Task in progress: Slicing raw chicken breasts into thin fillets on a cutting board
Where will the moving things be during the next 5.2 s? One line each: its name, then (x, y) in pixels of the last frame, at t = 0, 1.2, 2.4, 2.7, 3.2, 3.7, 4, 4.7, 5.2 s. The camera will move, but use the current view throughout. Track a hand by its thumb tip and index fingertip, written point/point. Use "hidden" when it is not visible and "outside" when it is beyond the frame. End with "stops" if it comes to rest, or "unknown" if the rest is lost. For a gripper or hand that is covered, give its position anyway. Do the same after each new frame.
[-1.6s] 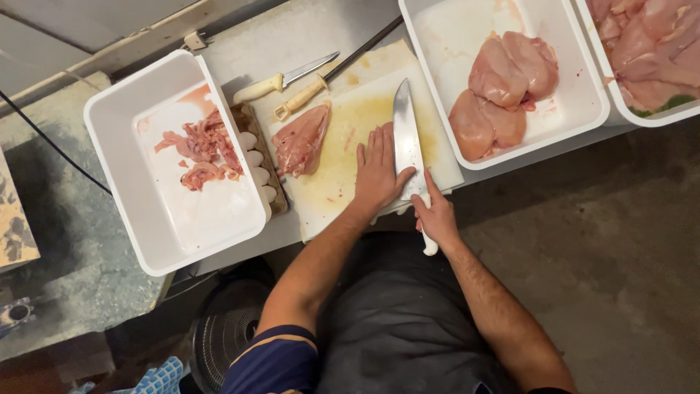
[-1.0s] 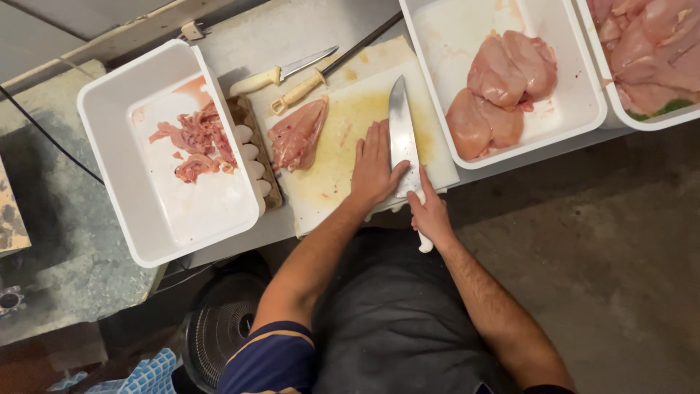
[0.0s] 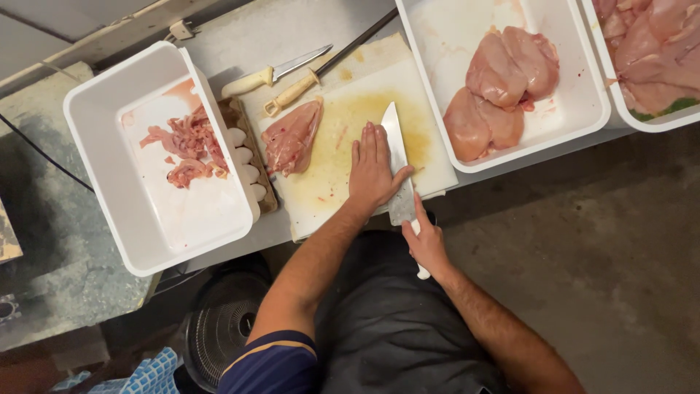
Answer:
large white-handled knife: (401, 190) (421, 249) (403, 195) (404, 178) (447, 262) (508, 277) (551, 276) (575, 274) (506, 231)
small chicken fillet: (376, 146) (383, 151) (371, 156) (375, 152) (377, 154) (382, 157) (457, 128) hidden hidden
left hand: (416, 170)/(379, 130) (389, 148)/(378, 126) (369, 149)/(372, 129) (364, 149)/(366, 130) (361, 143)/(361, 122) (385, 139)/(371, 145) (461, 120)/(443, 118) outside (268, 134)/(269, 127)
right hand: (405, 225)/(416, 193) (437, 285)/(440, 253) (413, 223)/(418, 191) (412, 209)/(420, 178) (465, 283)/(458, 248) (529, 309)/(529, 271) (567, 312)/(574, 275) (586, 310)/(597, 272) (530, 269)/(528, 227)

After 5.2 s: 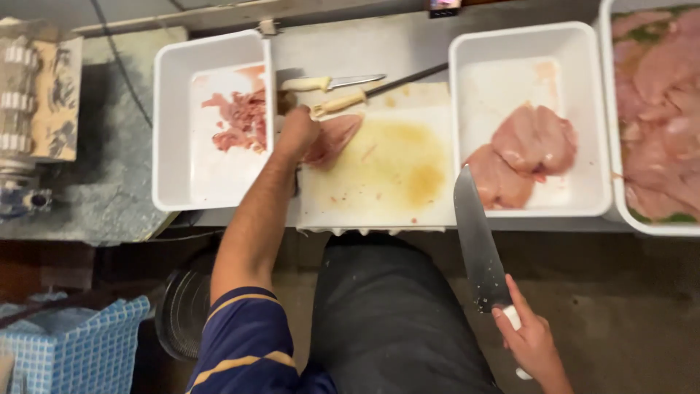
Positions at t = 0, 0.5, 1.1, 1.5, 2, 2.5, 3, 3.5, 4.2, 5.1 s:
large white-handled knife: (487, 274) (452, 273) (434, 273) (429, 278) (407, 279) (408, 255) (403, 234) (395, 198) (391, 197) (410, 218)
raw chicken breast: (332, 139) (334, 145) (359, 172) (362, 161) (362, 162) (364, 163) (362, 163) (362, 162) (362, 161) (357, 159)
left hand: (308, 125)/(311, 121) (331, 159)/(329, 154) (345, 205)/(342, 194) (380, 195)/(393, 189) (373, 201)/(382, 181) (380, 196)/(386, 174) (376, 198)/(380, 179) (377, 198)/(378, 177) (378, 200)/(382, 179) (351, 189)/(350, 166)
right hand: (498, 314)/(507, 277) (461, 312)/(472, 276) (443, 313)/(455, 277) (435, 317)/(449, 284) (417, 315)/(417, 285) (409, 293)/(416, 266) (408, 270)/(411, 243) (402, 230)/(402, 203) (401, 231)/(396, 203) (418, 257)/(419, 224)

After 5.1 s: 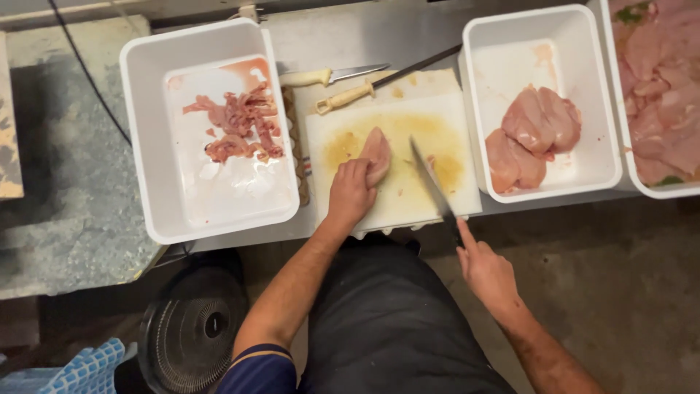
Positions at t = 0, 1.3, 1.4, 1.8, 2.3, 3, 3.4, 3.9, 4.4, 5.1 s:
large white-handled knife: (447, 213) (467, 214) (467, 214) (472, 221) (495, 230) (496, 230) (494, 235) (481, 240) (446, 236) (406, 267)
raw chicken breast: (375, 156) (382, 179) (382, 179) (385, 170) (412, 170) (406, 158) (422, 171) (412, 168) (401, 168) (397, 165)
left hand: (371, 189)/(369, 164) (232, 105)/(237, 81) (254, 121)/(260, 93) (373, 169)/(348, 153) (398, 172)/(391, 169) (424, 180)/(417, 165) (400, 198)/(404, 151) (407, 160)/(398, 149) (391, 170)/(389, 155) (382, 162)/(386, 153)
right hand: (461, 252)/(459, 218) (476, 262)/(492, 224) (475, 261)/(491, 224) (480, 270)/(495, 233) (499, 279)/(518, 244) (501, 279)/(519, 244) (500, 283)/(516, 249) (488, 284)/(503, 250) (452, 271)/(463, 236) (408, 296)/(419, 258)

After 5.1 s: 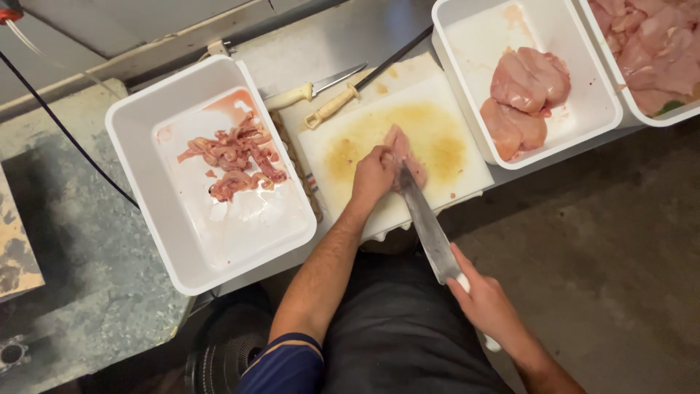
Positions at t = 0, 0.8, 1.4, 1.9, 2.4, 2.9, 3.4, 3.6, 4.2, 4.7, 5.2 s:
large white-handled knife: (441, 257) (422, 181) (425, 206) (423, 240) (447, 268) (409, 229) (397, 199) (415, 261) (464, 238) (515, 219) (465, 173)
raw chicken breast: (404, 160) (398, 160) (405, 166) (413, 169) (404, 167) (402, 166) (403, 166) (408, 166) (408, 166) (414, 176) (412, 176)
teardrop-shaped chicken slice: hidden hidden hidden hidden hidden hidden hidden (365, 163) (353, 171) stops
left hand: (387, 161)/(389, 151) (431, 174)/(406, 148) (426, 170)/(403, 148) (423, 167)/(399, 146) (380, 161)/(373, 161) (368, 170)/(361, 158) (363, 170)/(357, 158) (360, 167)/(354, 154) (387, 131)/(390, 159) (420, 181)/(411, 179) (402, 191)/(395, 182)
right hand: (452, 286)/(452, 245) (423, 208)/(430, 181) (429, 235)/(435, 204) (432, 266)/(434, 232) (459, 298)/(461, 260) (413, 258)/(422, 227) (399, 222)/(406, 189) (421, 292)/(426, 253) (475, 277)/(483, 238) (531, 265)/(539, 231) (471, 199)/(475, 212)

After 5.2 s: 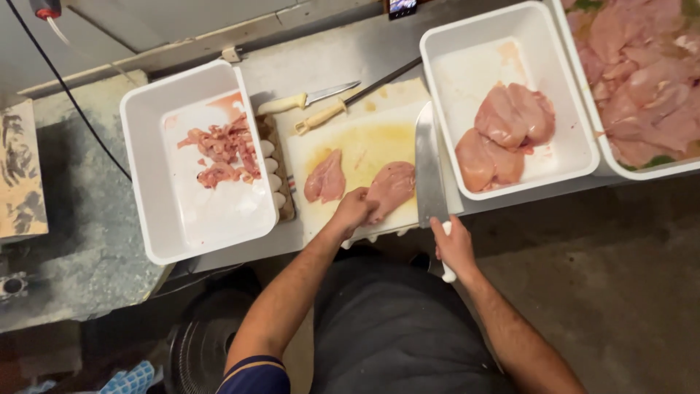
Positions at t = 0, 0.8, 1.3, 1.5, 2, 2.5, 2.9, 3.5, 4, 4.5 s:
large white-handled knife: (432, 194) (421, 177) (408, 201) (405, 211) (398, 240) (441, 300) (390, 211) (401, 269) (438, 259) (423, 186)
long thin chicken slice: hidden hidden hidden hidden hidden hidden (353, 192) (350, 189) (373, 139) (370, 144)
left hand: (376, 202)/(374, 193) (413, 211)/(403, 172) (411, 210)/(401, 168) (411, 212)/(401, 169) (413, 215)/(400, 170) (374, 182)/(375, 182) (337, 180)/(341, 177) (338, 177)/(342, 176) (355, 159)/(356, 169) (401, 197)/(396, 168)
right hand: (433, 220)/(437, 233) (422, 199)/(430, 205) (401, 226)/(424, 227) (398, 237)/(421, 239) (395, 267)/(416, 258) (445, 325)/(467, 324) (391, 237)/(408, 228) (404, 296)/(422, 291) (437, 291)/(457, 301) (420, 211)/(432, 220)

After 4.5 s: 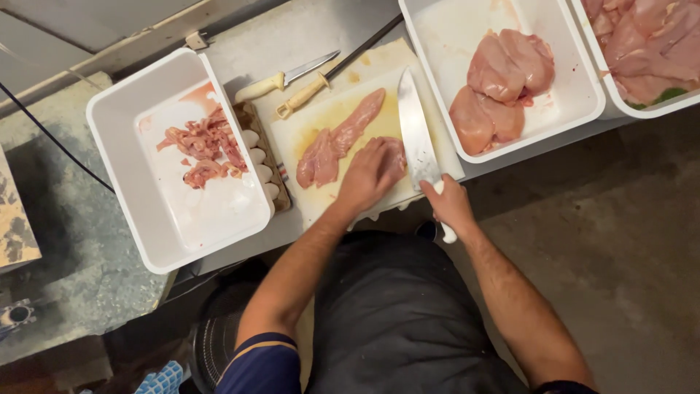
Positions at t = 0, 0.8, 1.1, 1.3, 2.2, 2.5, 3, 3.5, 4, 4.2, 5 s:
large white-handled knife: (421, 156) (415, 194) (417, 212) (425, 227) (413, 209) (399, 186) (438, 249) (413, 223) (462, 230) (464, 231) (456, 188)
raw chicken breast: (389, 162) (391, 159) (398, 161) (399, 161) (394, 165) (389, 164) (389, 164) (389, 164) (389, 164) (390, 165) (406, 161)
thin chicken slice: hidden hidden hidden hidden (369, 168) (368, 169) (358, 158) (354, 152) (357, 117) stops
left hand: (399, 172)/(391, 142) (426, 173)/(394, 136) (411, 161)/(393, 135) (406, 161)/(394, 135) (365, 156)/(362, 165) (361, 156)/(360, 161) (352, 150)/(360, 149) (349, 142)/(353, 147) (345, 140)/(343, 139) (380, 157)/(373, 161) (401, 156)/(396, 160)
right hand: (420, 183)/(434, 191) (415, 223)/(436, 218) (419, 241)/(438, 232) (427, 260)/(446, 249) (420, 241)/(438, 229) (404, 210)/(423, 201) (451, 277)/(472, 275) (419, 247)/(436, 244) (462, 265)/(484, 273) (464, 264)/(485, 275) (450, 225)/(461, 229)

